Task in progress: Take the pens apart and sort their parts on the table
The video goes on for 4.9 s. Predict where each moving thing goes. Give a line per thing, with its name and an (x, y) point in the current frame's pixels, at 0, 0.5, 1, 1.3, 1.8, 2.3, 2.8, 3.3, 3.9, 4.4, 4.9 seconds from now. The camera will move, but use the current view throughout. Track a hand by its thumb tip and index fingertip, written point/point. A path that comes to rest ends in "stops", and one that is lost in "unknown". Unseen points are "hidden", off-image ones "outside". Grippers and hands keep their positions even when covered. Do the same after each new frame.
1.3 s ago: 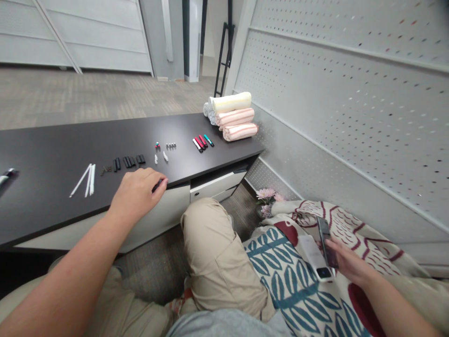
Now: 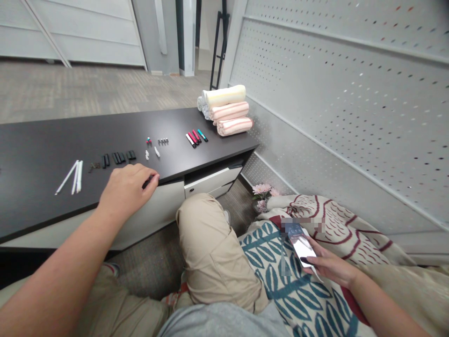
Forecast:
black smartphone: (300, 243) (288, 251) (290, 252) (290, 252) (284, 249) (288, 252) (285, 247) (286, 248) (286, 248) (287, 249) (289, 254)
right hand: (308, 259)/(300, 235) (298, 263)/(286, 244) (298, 267)/(290, 252) (293, 250)/(288, 238) (284, 248)/(279, 239) (295, 250)/(289, 238) (290, 261)/(289, 238) (287, 260)/(293, 241) (286, 261)/(294, 244) (287, 260)/(295, 244) (301, 258)/(301, 245)

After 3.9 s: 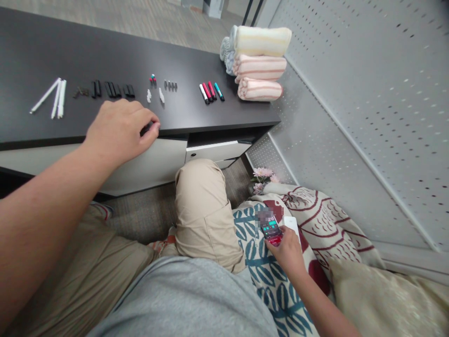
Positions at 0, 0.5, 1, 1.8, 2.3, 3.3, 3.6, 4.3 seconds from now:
right hand: (268, 238)/(280, 227) (268, 238)/(280, 227) (282, 239)/(285, 229) (281, 241)/(278, 230) (282, 243)/(282, 228) (280, 244)/(283, 233) (276, 242)/(282, 230) (266, 234)/(277, 221)

